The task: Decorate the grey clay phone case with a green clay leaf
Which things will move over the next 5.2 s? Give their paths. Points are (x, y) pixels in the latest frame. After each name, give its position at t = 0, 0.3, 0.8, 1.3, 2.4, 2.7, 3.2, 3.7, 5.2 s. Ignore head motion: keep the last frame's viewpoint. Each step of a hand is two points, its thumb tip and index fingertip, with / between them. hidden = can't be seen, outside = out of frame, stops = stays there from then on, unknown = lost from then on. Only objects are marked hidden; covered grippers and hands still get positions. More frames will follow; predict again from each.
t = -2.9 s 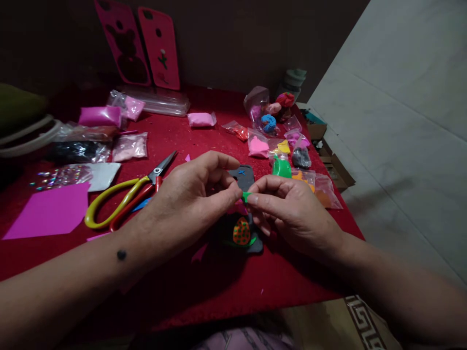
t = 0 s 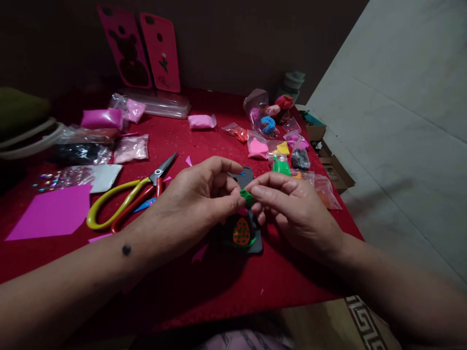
right hand: (246, 189)/(247, 197) (245, 192)/(252, 201) (246, 191)/(250, 199) (244, 193)/(249, 202) (246, 192)/(249, 196) (245, 193)/(249, 195) (241, 197)/(248, 196) (241, 204)/(249, 194) (242, 205)/(249, 195)

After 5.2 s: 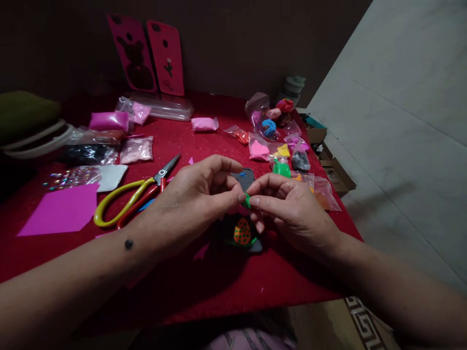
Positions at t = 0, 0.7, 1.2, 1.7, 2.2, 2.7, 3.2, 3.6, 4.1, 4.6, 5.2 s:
green clay leaf: (247, 200) (248, 199) (246, 192) (248, 195) (248, 191) (267, 171) (249, 184) (248, 185) stops
left hand: (250, 196)/(247, 175) (251, 193)/(248, 174) (249, 183)/(245, 172) (250, 193)/(251, 179) (255, 194)/(252, 179) (238, 177)/(237, 171) (225, 171)/(227, 166) (224, 173)/(227, 171) (220, 174)/(225, 174) stops
right hand: (243, 204)/(250, 195) (247, 197)/(252, 190) (246, 196)/(251, 198) (246, 200)/(254, 199) (244, 200)/(250, 193) (262, 172)/(269, 174) (251, 185)/(252, 187) (250, 183)/(252, 186) (250, 184)/(249, 187) (252, 185)/(248, 183) (253, 182)/(248, 186)

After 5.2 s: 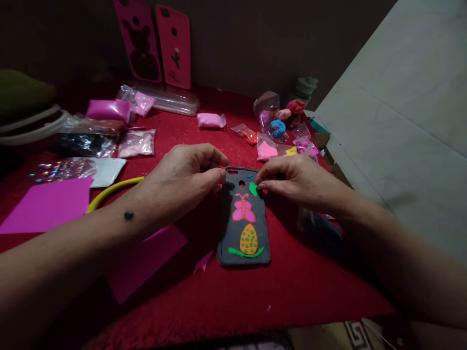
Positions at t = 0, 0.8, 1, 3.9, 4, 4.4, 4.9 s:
green clay leaf: (253, 189) (253, 188) (253, 188) (268, 187) (267, 188) (266, 192) (260, 202)
grey clay phone case: (244, 213) (244, 213) (244, 213) (271, 226) (268, 230) (267, 235) (264, 249)
pink sculpting tool: hidden hidden hidden (197, 147) (135, 58) (232, 161) (228, 179)
left hand: (227, 175)/(230, 174) (226, 184)/(224, 172) (225, 183)/(224, 172) (194, 150)/(196, 154) (164, 103)/(174, 106) (239, 162)/(237, 172) (241, 184)/(238, 193)
right hand: (262, 185)/(256, 190) (269, 191)/(265, 184) (270, 190)/(268, 184) (266, 173)/(259, 177) (264, 175)/(254, 178) (262, 176)/(256, 180) (255, 183)/(251, 188)

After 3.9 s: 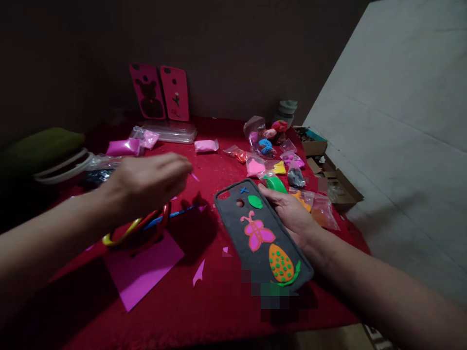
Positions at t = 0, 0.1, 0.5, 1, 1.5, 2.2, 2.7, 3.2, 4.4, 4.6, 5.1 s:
green clay leaf: (255, 201) (253, 202) (252, 207) (246, 216) (243, 225) (242, 230) (243, 231) stops
grey clay phone case: (261, 237) (259, 241) (257, 245) (255, 258) (256, 267) (256, 272) stops
pink sculpting tool: (191, 174) (143, 128) (212, 187) (211, 200) (212, 203) (215, 206) (214, 205) (216, 207) stops
left hand: (189, 177)/(191, 179) (162, 150)/(170, 151) (218, 186)/(215, 195) (222, 203)/(219, 210) (226, 208)/(222, 215) (230, 210)/(226, 216) (226, 210)/(221, 214) (229, 214)/(222, 216) (231, 215)/(224, 217) (230, 215)/(225, 218) (233, 219)/(228, 220)
right hand: (253, 189)/(244, 194) (252, 191)/(239, 195) (250, 192)/(240, 197) (242, 199)/(236, 204) (237, 205)/(234, 209) (235, 210)/(237, 215) (234, 210)/(238, 217) (232, 210)/(231, 220) stops

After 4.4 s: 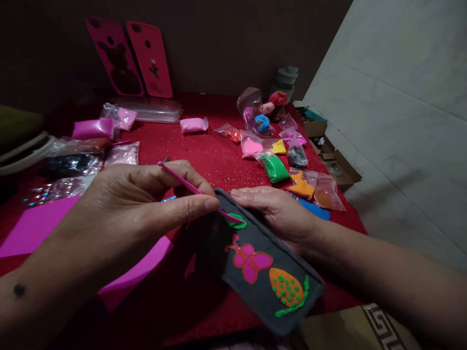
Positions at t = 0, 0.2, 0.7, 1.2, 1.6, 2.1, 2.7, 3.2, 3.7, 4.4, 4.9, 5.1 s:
pink sculpting tool: (200, 193) (202, 194) (202, 196) (200, 195) (204, 197) (204, 198) (197, 194) (198, 194) (196, 193) (200, 195) (184, 184) (181, 182)
left hand: (220, 202)/(212, 204) (219, 201)/(213, 204) (224, 205)/(218, 207) (220, 202)/(214, 206) (220, 203)/(217, 208) (221, 205)/(218, 210) (214, 202)/(209, 207) (214, 202)/(209, 209) (214, 201)/(208, 205) (218, 201)/(212, 208) (207, 187)/(201, 193) (204, 185)/(198, 193)

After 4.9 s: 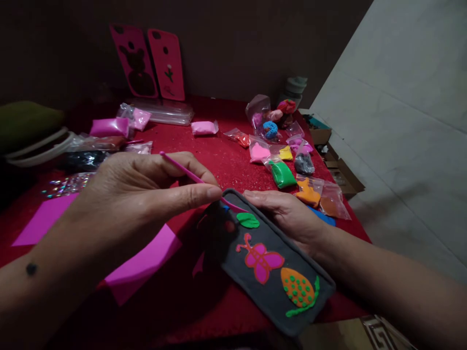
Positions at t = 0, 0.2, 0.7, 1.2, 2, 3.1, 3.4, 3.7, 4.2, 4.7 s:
green clay leaf: (248, 221) (248, 219) (247, 220) (247, 222) (247, 219) (248, 220) (250, 214) (250, 203) (246, 196) (245, 197)
grey clay phone case: (266, 262) (266, 262) (265, 263) (264, 264) (262, 261) (262, 261) (259, 255) (249, 246) (228, 229) (229, 220)
pink sculpting tool: (202, 183) (199, 181) (209, 189) (207, 188) (204, 186) (204, 185) (189, 179) (171, 167) (182, 228) (200, 260)
left hand: (223, 187)/(218, 193) (220, 186)/(214, 193) (225, 194)/(219, 202) (223, 193)/(217, 202) (221, 194)/(217, 204) (224, 192)/(216, 202) (213, 184)/(208, 189) (201, 172)/(207, 171) (207, 222)/(239, 208) (196, 245)/(249, 210)
right hand: (237, 199)/(230, 205) (238, 199)/(230, 204) (237, 200)/(229, 205) (236, 201)/(230, 207) (237, 199)/(227, 203) (238, 200)/(234, 202) (240, 195)/(229, 198) (246, 181)/(236, 183) (258, 173)/(254, 174) (256, 171)/(245, 174)

